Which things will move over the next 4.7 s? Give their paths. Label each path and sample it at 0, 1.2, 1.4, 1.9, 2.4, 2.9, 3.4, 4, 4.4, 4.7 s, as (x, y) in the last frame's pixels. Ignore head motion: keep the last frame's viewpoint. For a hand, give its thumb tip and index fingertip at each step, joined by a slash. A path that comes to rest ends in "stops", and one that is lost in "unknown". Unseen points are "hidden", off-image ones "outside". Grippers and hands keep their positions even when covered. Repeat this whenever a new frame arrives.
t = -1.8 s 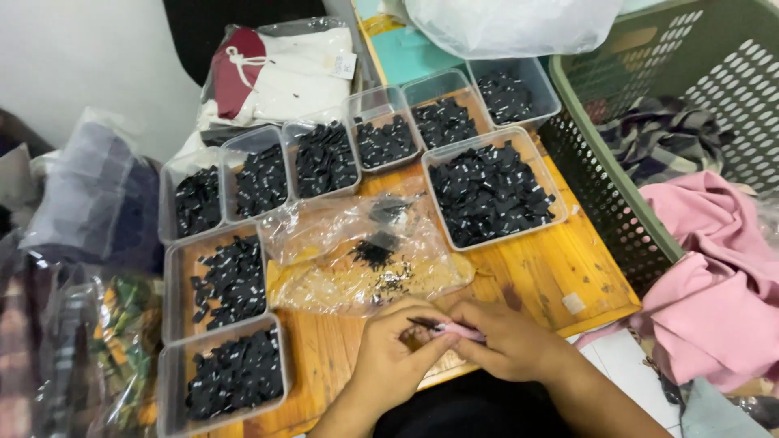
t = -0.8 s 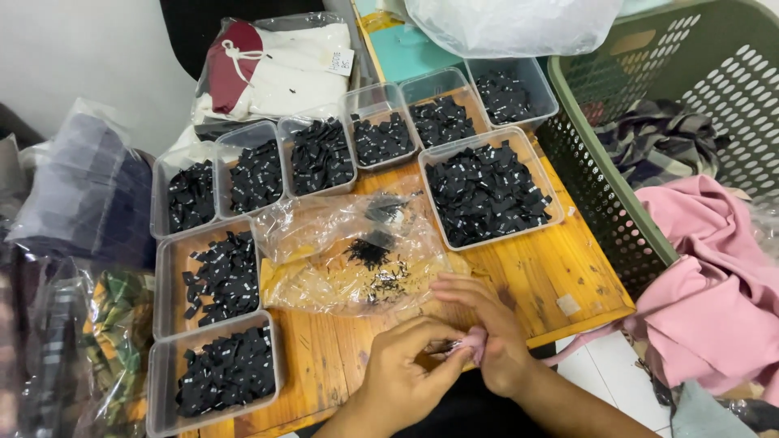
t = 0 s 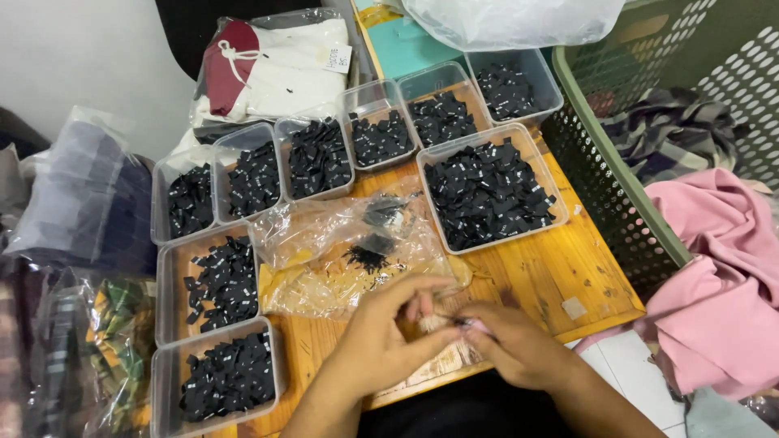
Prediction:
pink-handled thread snips: (470, 325) (541, 275) (539, 274) (538, 276) (537, 274) (537, 273) (539, 273) (533, 277) (507, 288) (461, 299)
handful of black fabric labels: hidden hidden hidden hidden hidden hidden hidden hidden (406, 334) (383, 358)
left hand: (456, 331)/(459, 286) (496, 212)/(509, 212) (475, 227)/(531, 205) (478, 226)/(523, 217) (469, 222)/(498, 221) (470, 225)/(505, 230) (464, 216)/(487, 223) (490, 187)/(497, 182) (399, 325)/(410, 316) (377, 354)/(383, 344)
right hand: (469, 334)/(453, 323) (549, 267)/(525, 278) (548, 265)/(522, 277) (545, 268)/(520, 277) (544, 267)/(519, 275) (545, 268)/(520, 276) (549, 267)/(520, 277) (541, 280)/(509, 274) (492, 304)/(485, 287) (449, 309)/(453, 308)

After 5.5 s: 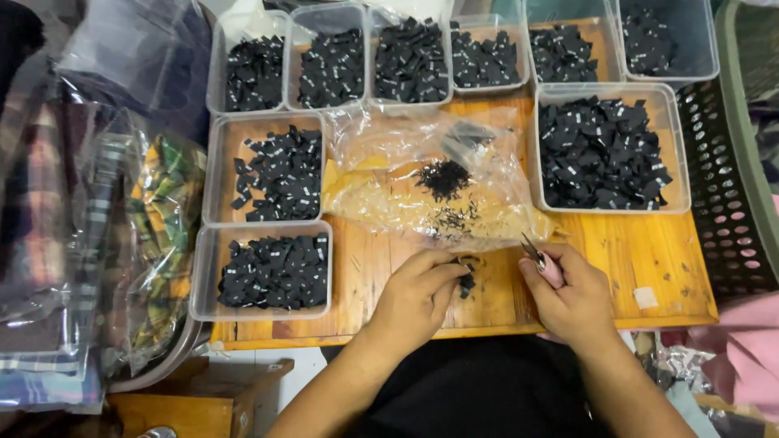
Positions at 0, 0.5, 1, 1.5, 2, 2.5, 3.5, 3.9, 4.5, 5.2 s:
pink-handled thread snips: (545, 265) (525, 263) (523, 267) (528, 265) (533, 268) (533, 269) (487, 247) (491, 250) stops
small black fabric label: hidden hidden hidden hidden hidden (441, 264) (453, 214) (457, 221) (461, 231) (464, 229)
left hand: (455, 274)/(469, 270) (443, 282)/(465, 268) (458, 273)/(460, 260) (463, 271)/(465, 269) (460, 276)/(459, 273) (450, 267)/(454, 254) (450, 222)/(452, 217) (454, 227)/(456, 221) (458, 240)/(460, 232) (462, 238)/(464, 232)
right hand: (524, 262)/(535, 252) (519, 269)/(521, 257) (503, 279)/(519, 254) (516, 273)/(518, 253) (529, 274)/(519, 252) (534, 280)/(524, 261) (488, 253)/(484, 260) (491, 259)/(483, 252) (488, 266)/(486, 274) (486, 260)/(488, 274)

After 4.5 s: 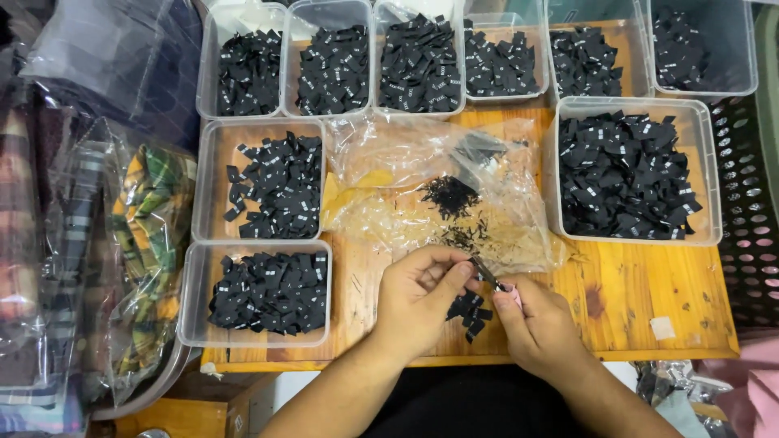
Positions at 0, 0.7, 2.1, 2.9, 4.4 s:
left hand: (469, 271)/(471, 261) (473, 268)/(475, 262) (470, 262)/(473, 256) (475, 268)/(478, 264) (469, 270)/(453, 231)
right hand: (500, 295)/(496, 302) (498, 289)/(499, 303) (503, 283)/(498, 295) (501, 284)/(501, 304) (515, 285)/(505, 300)

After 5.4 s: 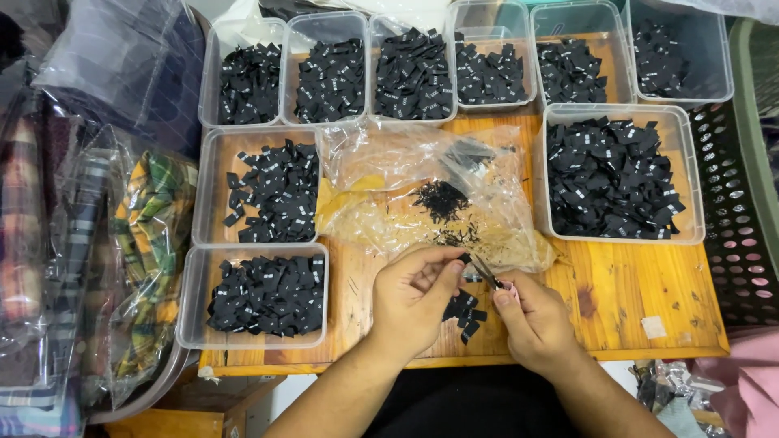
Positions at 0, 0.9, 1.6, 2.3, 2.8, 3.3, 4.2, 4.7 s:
left hand: (460, 267)/(465, 253) (467, 274)/(469, 266) (467, 272)/(468, 266) (467, 270)/(469, 266) (465, 268)/(469, 262) (434, 255)/(457, 244) (388, 83)/(401, 79) (423, 167)/(432, 125)

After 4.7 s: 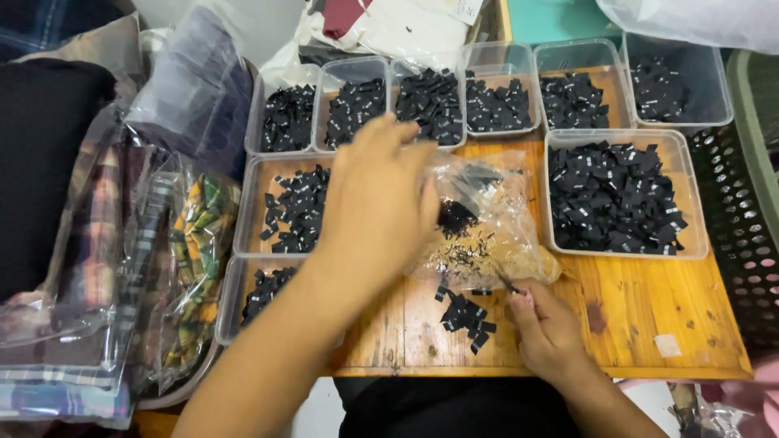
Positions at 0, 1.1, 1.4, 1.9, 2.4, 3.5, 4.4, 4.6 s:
pink-handled thread snips: (516, 291) (537, 287) (543, 279) (528, 265) (534, 285) (532, 294) (515, 293) (511, 294)
small black fabric label: (441, 293) (441, 293) (441, 293) (441, 293) (440, 288) hidden (461, 266) (463, 263)
clear plastic bag with black trimmings: (465, 220) (443, 219) (442, 217) (425, 216) (431, 210) stops
left hand: (430, 181)/(438, 147) (370, 244)/(364, 221) (360, 234)/(357, 213) (343, 240)/(341, 210) (422, 311)/(429, 304) (426, 312)/(434, 307) (456, 276)/(451, 253) (459, 272)/(460, 255)
right hand: (517, 298)/(508, 308) (546, 287)/(519, 290) (550, 277)/(523, 284) (533, 261)/(504, 273) (540, 288)/(517, 309) (529, 305)/(521, 320) (514, 301)/(521, 320) (510, 302)/(520, 322)

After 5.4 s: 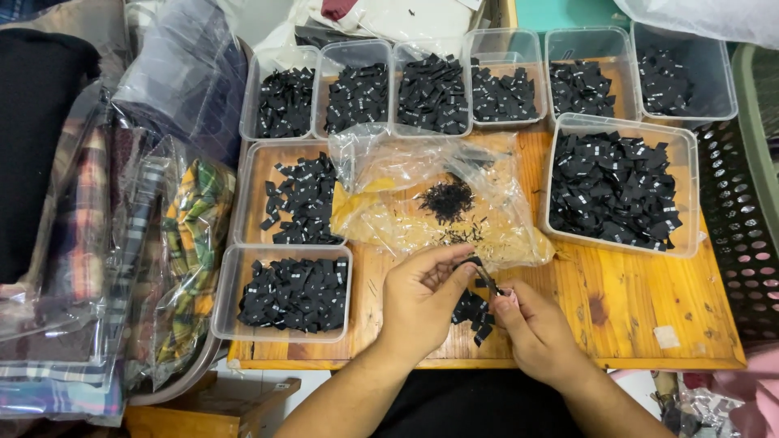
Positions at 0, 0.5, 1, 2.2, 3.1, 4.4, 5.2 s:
pink-handled thread snips: (500, 291) (499, 287) (498, 284) (497, 281) (493, 280) (509, 276) (507, 276)
small black fabric label: (473, 260) (477, 262) (477, 261) (476, 257) (474, 257) (465, 253) (458, 252)
left hand: (473, 269)/(473, 247) (475, 270)/(476, 261) (475, 269)/(478, 262) (475, 262)/(478, 261) (475, 265)/(479, 266) (467, 262)/(467, 241) (467, 264)/(466, 246)
right hand: (501, 299)/(498, 318) (501, 295)/(502, 315) (498, 292)/(502, 313) (498, 288)/(496, 309) (497, 286)/(500, 310) (512, 281)/(510, 302) (511, 283)/(510, 305)

